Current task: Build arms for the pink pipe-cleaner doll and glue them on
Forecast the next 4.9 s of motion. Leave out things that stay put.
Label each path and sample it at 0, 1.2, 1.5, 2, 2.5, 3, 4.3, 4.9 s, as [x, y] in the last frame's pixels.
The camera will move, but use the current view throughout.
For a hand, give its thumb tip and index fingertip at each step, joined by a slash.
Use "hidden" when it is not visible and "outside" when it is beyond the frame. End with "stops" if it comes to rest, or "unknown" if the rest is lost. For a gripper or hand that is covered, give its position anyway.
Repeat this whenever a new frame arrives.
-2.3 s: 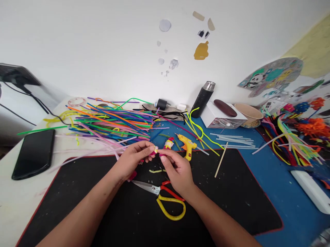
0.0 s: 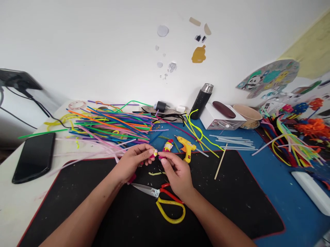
pink doll arm with pale yellow hand: [155, 154] [154, 154] [154, 154] [150, 150] [148, 146] [152, 149] stops
left hand: [155, 150]/[155, 154] [156, 150]/[155, 153] [155, 151]/[155, 153] [151, 148]/[151, 149] [150, 146]/[149, 145] [153, 149]/[152, 147] stops
right hand: [163, 160]/[157, 155] [161, 162]/[155, 157] [161, 161]/[155, 156] [163, 149]/[161, 152] unknown

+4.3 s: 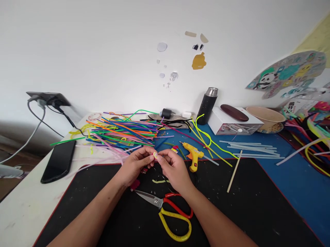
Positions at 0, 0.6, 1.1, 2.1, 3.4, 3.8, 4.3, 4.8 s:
pink doll arm with pale yellow hand: [155, 156] [156, 154] [156, 154] [156, 154] [143, 146] [140, 145] [135, 142] [132, 140]
left hand: [155, 156]/[155, 155] [155, 155]/[155, 153] [155, 155]/[155, 153] [156, 155]/[155, 154] [146, 145]/[147, 142] [141, 142]/[139, 141] [134, 141]/[132, 138] [132, 139]/[130, 137]
right hand: [157, 155]/[157, 159] [156, 157]/[156, 155] [156, 157]/[156, 156] [157, 155]/[156, 157] [158, 156]/[156, 156] [160, 155]/[157, 157] [163, 156]/[163, 164] [160, 155]/[160, 159]

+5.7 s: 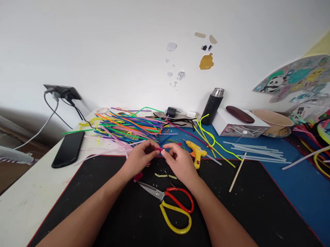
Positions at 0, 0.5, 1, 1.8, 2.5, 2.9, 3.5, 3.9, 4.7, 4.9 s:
pink pipe-cleaner sleeve piece: [138, 176] [138, 176] [138, 176] [138, 176] [139, 176] [141, 175] [154, 148] [157, 148] [162, 150] [161, 152]
left hand: [161, 150]/[159, 150] [160, 149]/[160, 149] [161, 147]/[161, 147] [149, 147]/[147, 149] [139, 173]/[133, 175] [138, 175]/[139, 177] [157, 151]/[152, 148] [159, 152]/[157, 148] [160, 153]/[162, 145] [161, 155]/[163, 146]
right hand: [163, 151]/[163, 149] [170, 145]/[168, 145] [170, 145]/[168, 146] [170, 145]/[167, 147] [170, 145]/[167, 147] [167, 147]/[166, 149] [167, 147]/[165, 150] [166, 148]/[164, 150] [165, 146]/[165, 152] [163, 149]/[164, 154]

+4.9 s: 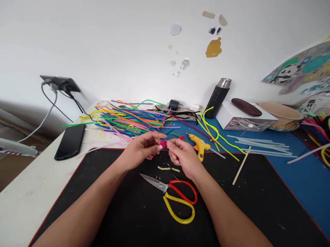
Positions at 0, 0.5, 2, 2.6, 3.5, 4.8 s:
pink pipe-cleaner sleeve piece: [163, 145] [165, 145] [164, 140] [164, 141] [156, 134] [159, 135]
short pale yellow pipe cleaner: [169, 169] [169, 169] [169, 169] [169, 169] [161, 168] [167, 156]
left hand: [164, 147]/[166, 139] [165, 146]/[166, 145] [164, 142]/[162, 140] [165, 143]/[163, 142] [156, 133]/[155, 136] [160, 136]/[158, 137]
right hand: [167, 141]/[167, 147] [168, 140]/[169, 148] [164, 143]/[164, 144] [166, 142]/[165, 143] [162, 167]/[163, 167] [165, 145]/[168, 150]

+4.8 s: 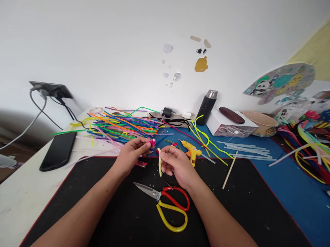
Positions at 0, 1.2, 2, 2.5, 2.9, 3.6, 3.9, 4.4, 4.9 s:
short pale yellow pipe cleaner: [160, 163] [146, 196] [187, 183] [156, 150] [163, 155] [167, 154] [168, 146] [170, 138] hidden
right hand: [158, 152]/[161, 156] [140, 185]/[147, 183] [176, 169]/[181, 176] [154, 145]/[157, 148] [160, 146]/[162, 150] [163, 143]/[165, 147] [167, 142]/[169, 145] [171, 138]/[169, 139] [173, 132]/[172, 134]

